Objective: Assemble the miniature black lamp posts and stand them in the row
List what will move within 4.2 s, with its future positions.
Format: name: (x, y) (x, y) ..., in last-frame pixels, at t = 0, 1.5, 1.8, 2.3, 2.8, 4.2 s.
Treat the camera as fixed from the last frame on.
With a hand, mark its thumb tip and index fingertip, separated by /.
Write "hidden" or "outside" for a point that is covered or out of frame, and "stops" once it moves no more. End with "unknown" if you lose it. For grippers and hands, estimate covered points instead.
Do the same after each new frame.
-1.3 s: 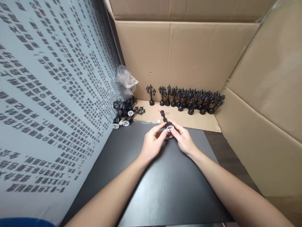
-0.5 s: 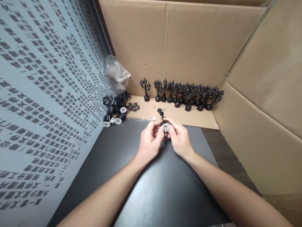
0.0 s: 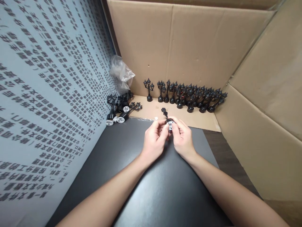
left hand: (169, 127)/(169, 125) (169, 127)/(168, 124) (168, 127)/(168, 125) (166, 131)/(166, 125) (167, 132)/(167, 127) (164, 131)/(166, 122)
right hand: (174, 124)/(167, 120) (172, 126)/(166, 121) (171, 126)/(166, 122) (171, 130)/(166, 122) stops

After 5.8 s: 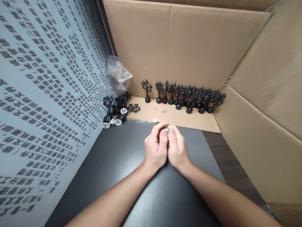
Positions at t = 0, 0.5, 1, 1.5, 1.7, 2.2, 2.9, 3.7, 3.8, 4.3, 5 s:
miniature black lamp post: (168, 131) (162, 124) (162, 122) (167, 125) (166, 123) (164, 123) (172, 123) (168, 126) (167, 127) (167, 125) (166, 119)
left hand: (166, 131)/(167, 125) (167, 131)/(172, 125) (165, 127)/(168, 120) (166, 128)/(167, 119) (166, 130)/(167, 118) (165, 130)/(168, 120) (163, 128)/(161, 115) (166, 130)/(166, 118) (165, 129)/(165, 118) (167, 130)/(171, 122) (171, 137)/(171, 118)
right hand: (170, 130)/(162, 132) (171, 128)/(163, 133) (170, 125)/(163, 126) (171, 128)/(168, 129) (170, 126)/(165, 122) (168, 128)/(164, 123) (175, 124)/(171, 122) (173, 128)/(167, 122) (172, 129)/(166, 122) (171, 128)/(166, 124) (173, 126)/(173, 123)

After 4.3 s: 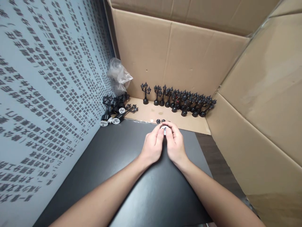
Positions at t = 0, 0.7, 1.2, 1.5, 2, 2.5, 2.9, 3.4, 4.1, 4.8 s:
miniature black lamp post: (164, 125) (163, 120) (188, 108) (198, 109) (196, 111) stops
miniature black lamp post: (125, 114) (125, 114) (125, 114) (125, 114) (125, 114) (125, 114) (125, 114) (125, 114) (123, 114) (162, 120)
left hand: (164, 129)/(167, 123) (166, 136)/(167, 119) (164, 136)/(158, 115) (162, 135)/(158, 118) (161, 137)/(159, 124) (162, 137)/(160, 125) (161, 136)/(158, 123) (159, 133)/(155, 120) (119, 122)/(117, 115) (155, 126)/(154, 123)
right hand: (167, 128)/(162, 124) (169, 127)/(169, 124) (183, 119)/(185, 113) (194, 116)/(197, 112) (192, 118)/(194, 115) (191, 118)/(195, 114) (191, 117)/(195, 114) (193, 122)/(199, 128) (158, 144)/(168, 146) (159, 138)/(160, 135)

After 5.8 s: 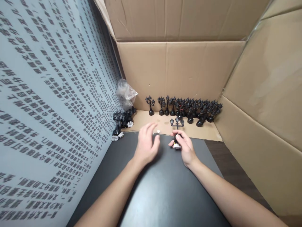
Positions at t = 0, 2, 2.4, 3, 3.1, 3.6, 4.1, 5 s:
miniature black lamp post: (177, 132) (174, 133) (173, 133) (174, 135) (174, 135) (172, 138) (174, 140) (174, 140)
white round base disc: (121, 134) (121, 134) (121, 134) (132, 140) (132, 141) (150, 144) (158, 148) (169, 148)
miniature black lamp post: (118, 127) (123, 120) (126, 119) (129, 125) stops
left hand: (156, 137)/(157, 125) (123, 127)/(124, 126) (125, 123)/(124, 120) (133, 141)/(130, 132) (132, 142)/(131, 133) (151, 133)/(160, 135) (157, 136)/(164, 143) (143, 136)/(139, 128)
right hand: (176, 136)/(173, 133) (168, 143)/(167, 135) (168, 143)/(167, 135) unknown

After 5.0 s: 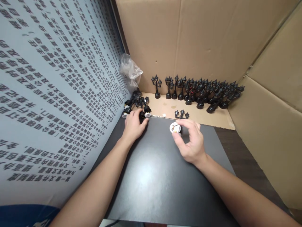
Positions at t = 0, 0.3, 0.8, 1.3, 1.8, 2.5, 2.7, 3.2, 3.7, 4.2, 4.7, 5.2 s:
miniature black lamp post: (181, 122) (181, 122) (181, 122) (176, 125) (177, 125) (175, 128) (175, 128) (174, 130) (174, 130) (170, 131) (171, 132) (173, 132)
white round base disc: (175, 128) (198, 117) (180, 123) (177, 123) (179, 122) (175, 127) (176, 125) (178, 127) (181, 132) (177, 132) (178, 128) (174, 128)
left hand: (146, 119)/(142, 110) (147, 118)/(145, 111) (155, 123)/(150, 115) (171, 134)/(167, 129) (168, 138)/(164, 131) (163, 131)/(164, 129) (162, 131)/(165, 128) (161, 133)/(165, 129) (162, 137)/(168, 131) (164, 139)/(168, 132) (165, 141)/(163, 135) (161, 138)/(162, 132)
right hand: (175, 133)/(176, 124) (197, 117)/(197, 116) (180, 123)/(180, 123) (177, 124)/(177, 123) (178, 122)/(179, 122) (174, 130)/(174, 126) (175, 129)/(175, 124) (177, 131)/(179, 124) (177, 139)/(183, 127) (178, 135)/(175, 128) (178, 130)/(176, 125) (174, 131)/(173, 125)

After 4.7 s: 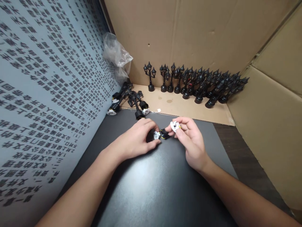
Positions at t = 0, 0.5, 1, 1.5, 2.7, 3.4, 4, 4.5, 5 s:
miniature black lamp post: (168, 132) (170, 131) (181, 121) stops
white round base disc: (175, 126) (171, 126) (171, 125) (167, 130) (179, 133) (179, 149) (183, 137) (184, 146) (187, 143)
black lamp post with yellow wires: (137, 107) (137, 107) (137, 107) (138, 107) (147, 123) (149, 135) (152, 135) (155, 134) (152, 134)
left hand: (160, 141)/(158, 134) (155, 137)/(157, 131) (129, 114)/(134, 107) (137, 124)/(145, 109) (158, 130)/(159, 110) (168, 155)/(173, 134) (165, 148)/(163, 140) (164, 147)/(166, 139) (165, 141)/(169, 136)
right hand: (176, 129)/(174, 123) (170, 129)/(170, 122) (172, 129)/(171, 122) (168, 134)/(167, 128) (173, 137)/(177, 129) (171, 154)/(179, 140) (173, 147)/(176, 133) (168, 145)/(173, 136) (173, 139)/(173, 139)

